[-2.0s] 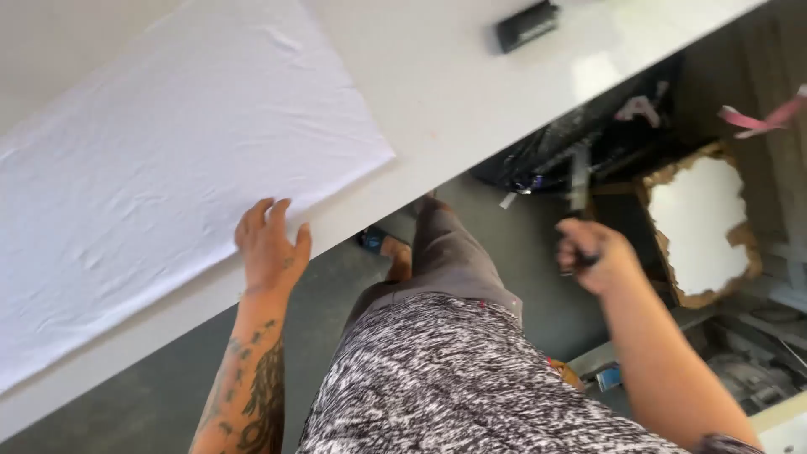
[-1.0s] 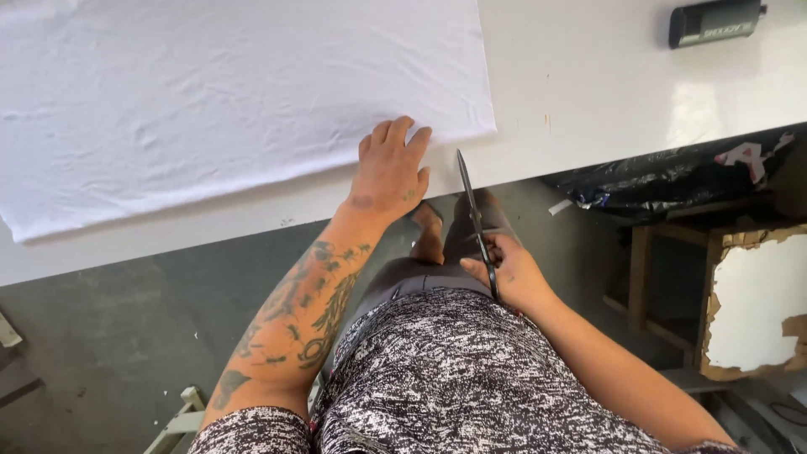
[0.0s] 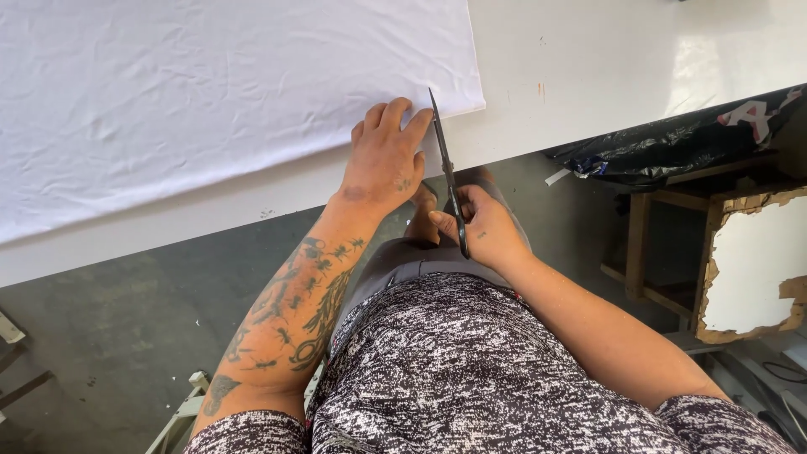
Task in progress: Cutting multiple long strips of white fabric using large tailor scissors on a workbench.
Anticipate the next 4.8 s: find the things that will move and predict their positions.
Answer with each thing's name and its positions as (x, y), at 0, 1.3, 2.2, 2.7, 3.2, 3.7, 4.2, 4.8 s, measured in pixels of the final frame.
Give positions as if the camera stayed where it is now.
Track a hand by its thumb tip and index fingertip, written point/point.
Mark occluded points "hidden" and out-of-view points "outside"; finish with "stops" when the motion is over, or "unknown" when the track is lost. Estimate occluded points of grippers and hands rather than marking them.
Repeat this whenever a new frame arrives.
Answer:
large black tailor scissors: (449, 170) (449, 158) (435, 113) (431, 95) (425, 73) (426, 61) (416, 29) outside
left hand: (417, 156)/(426, 118) (419, 154)/(430, 118) (411, 164)/(421, 146) (409, 172)/(418, 155) (414, 178)/(421, 157) (414, 177)/(418, 162) (412, 172)/(420, 157) (358, 82)/(351, 54)
right hand: (431, 212)/(451, 201) (429, 201)/(448, 194) (413, 160)/(438, 160) (403, 141)/(430, 139) (395, 106)/(430, 119) (403, 103)/(430, 110) (382, 64)/(421, 83) (381, 38)/(419, 59)

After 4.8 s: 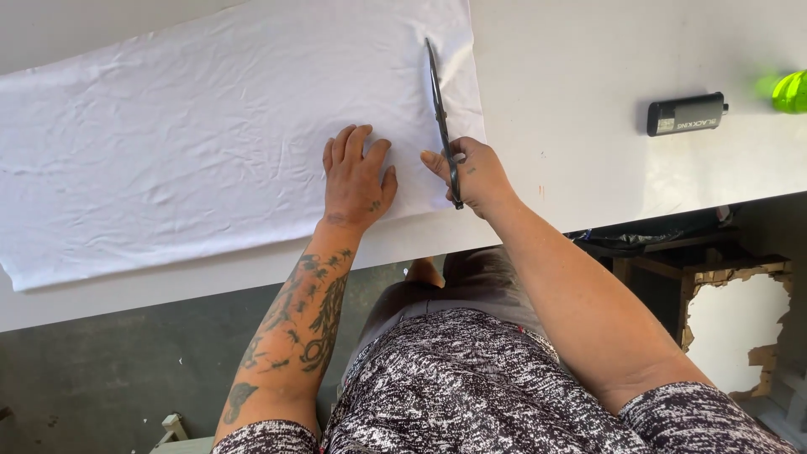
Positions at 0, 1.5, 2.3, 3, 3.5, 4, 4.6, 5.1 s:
large black tailor scissors: (441, 119) (432, 52) (430, 29) (460, 279) (422, 263) (422, 250) (421, 246) (419, 236)
left hand: (388, 170)/(385, 148) (399, 175)/(386, 151) (400, 175)/(386, 150) (387, 193)/(389, 170) (386, 230)/(403, 207) stops
right hand: (418, 150)/(443, 160) (404, 75)/(435, 98) (403, 53)/(433, 78) (444, 321)/(460, 297) (403, 300)/(423, 284) (402, 287)/(424, 274) (404, 283)/(424, 271) (398, 274)/(419, 265)

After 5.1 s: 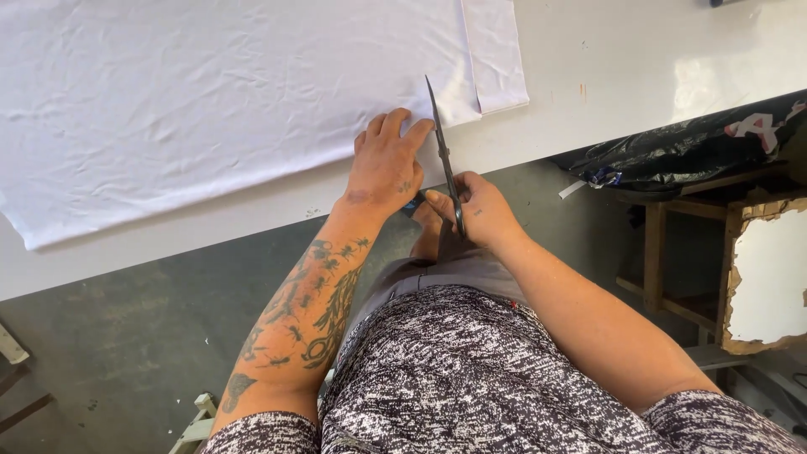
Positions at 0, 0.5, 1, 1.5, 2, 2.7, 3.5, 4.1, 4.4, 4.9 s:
large black tailor scissors: (445, 155) (443, 148) (437, 125) (433, 100) (425, 68) (419, 36) outside outside outside outside
left hand: (409, 161)/(427, 128) (407, 165)/(426, 132) (402, 168)/(417, 145) (401, 173)/(412, 156) (407, 169)/(415, 165) (407, 165)/(413, 160) (355, 53)/(346, 24) (364, 55)/(347, 25) stops
right hand: (425, 196)/(446, 192) (423, 191)/(445, 189) (416, 164)/(438, 169) (410, 135)/(433, 142) (397, 103)/(426, 113) (391, 70)/(423, 89) outside/(408, 33) outside/(405, 4) outside/(407, 9) outside

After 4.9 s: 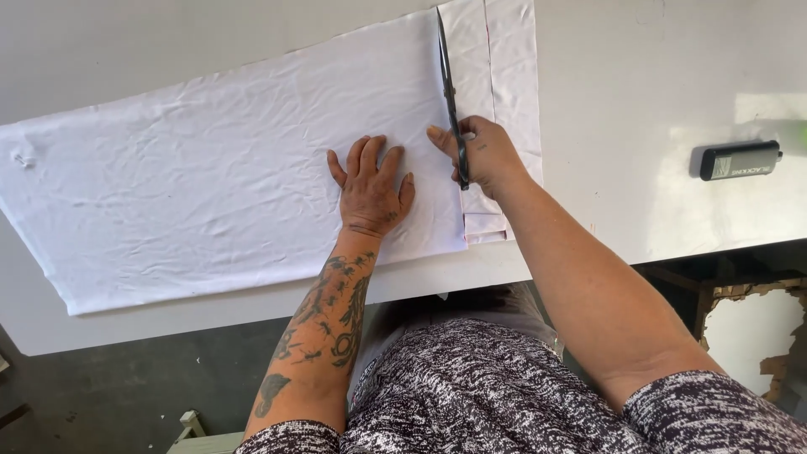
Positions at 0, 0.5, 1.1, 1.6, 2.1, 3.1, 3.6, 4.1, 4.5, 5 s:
large black tailor scissors: (450, 96) (476, 166) (465, 323) (502, 282) (448, 311) (435, 286) (437, 290) (433, 277) (433, 274) (431, 264)
left hand: (407, 177)/(398, 152) (405, 175)/(400, 156) (406, 269)/(410, 247) (412, 273)/(416, 248) (413, 270)/(420, 245) (409, 270)/(421, 246) (409, 270)/(422, 247) (408, 270)/(423, 246) (409, 273)/(423, 252) (402, 272)/(412, 268)
right hand: (423, 125)/(448, 138) (453, 209)/(469, 199) (449, 362)/(464, 338) (483, 315)/(491, 301) (435, 351)/(452, 328) (417, 325)/(437, 305) (418, 327)/(435, 313) (413, 315)/(431, 302) (411, 311)/(429, 300) (412, 301)/(429, 292)

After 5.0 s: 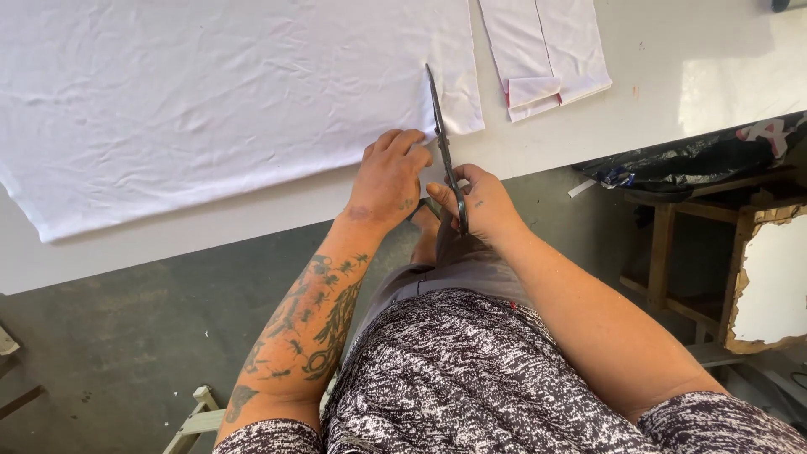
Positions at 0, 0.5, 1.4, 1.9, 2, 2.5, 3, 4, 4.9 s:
large black tailor scissors: (444, 145) (440, 120) (430, 68) (429, 48) (424, 34) (422, 10) outside outside outside
white fabric strip: (574, 44) (574, 44) (574, 44) (574, 44) (574, 44) (574, 44) (574, 44) (574, 44) outside
white fabric strip: (521, 52) (521, 52) (521, 52) (521, 52) (521, 52) (521, 52) (521, 52) (521, 52) outside
white fabric strip: (456, 66) (456, 66) (456, 66) (456, 66) (456, 66) (456, 66) (456, 66) (456, 66) outside
left hand: (410, 172)/(422, 166) (412, 177)/(424, 177) (415, 182)/(420, 185) (383, 117)/(389, 93) (375, 95)/(379, 69) (393, 87)/(377, 67) (391, 89)/(377, 67) (393, 94)/(380, 69) (388, 74)/(378, 61)
right hand: (424, 186)/(443, 187) (412, 155)/(434, 160) (402, 95)/(430, 117) (399, 72)/(428, 100) (397, 58)/(427, 87) (390, 40)/(424, 69) (384, 16)/(421, 46) outside/(415, 11) outside

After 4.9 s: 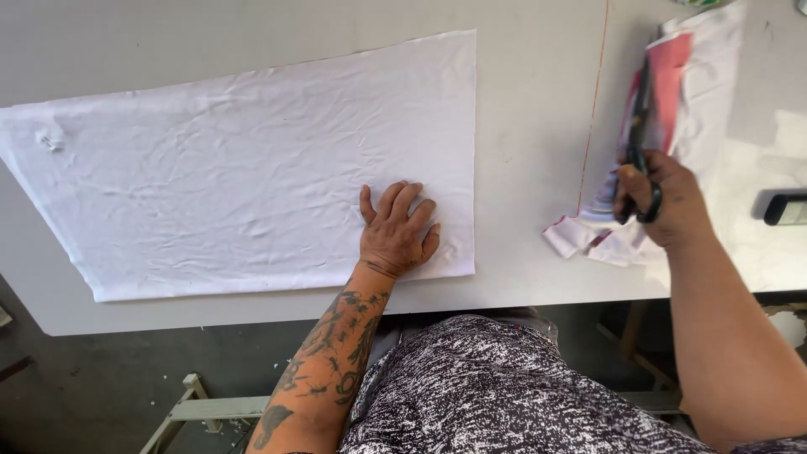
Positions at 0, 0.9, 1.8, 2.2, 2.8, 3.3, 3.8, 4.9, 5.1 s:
large black tailor scissors: (637, 132) (485, 351) (469, 329) (474, 322) (472, 315) (472, 314) (471, 305) (471, 292) (471, 295)
white fabric strip: (704, 120) (673, 259) stops
white fabric strip: (663, 124) (631, 243) stops
white fabric strip: (624, 145) (589, 242) stops
left hand: (434, 223)/(427, 210) (438, 292)/(438, 264) (446, 299)/(452, 268) (450, 300)/(461, 271) (448, 297)/(460, 269) (448, 299)/(462, 271) (443, 298)/(462, 273) (439, 299)/(459, 277) (438, 299)/(458, 278)
right hand: (624, 167)/(621, 168) (469, 388)/(483, 359) (453, 365)/(464, 345) (457, 359)/(470, 338) (454, 350)/(470, 335) (454, 347)/(468, 333) (448, 341)/(467, 325) (451, 326)/(466, 315) (452, 331)/(468, 317)

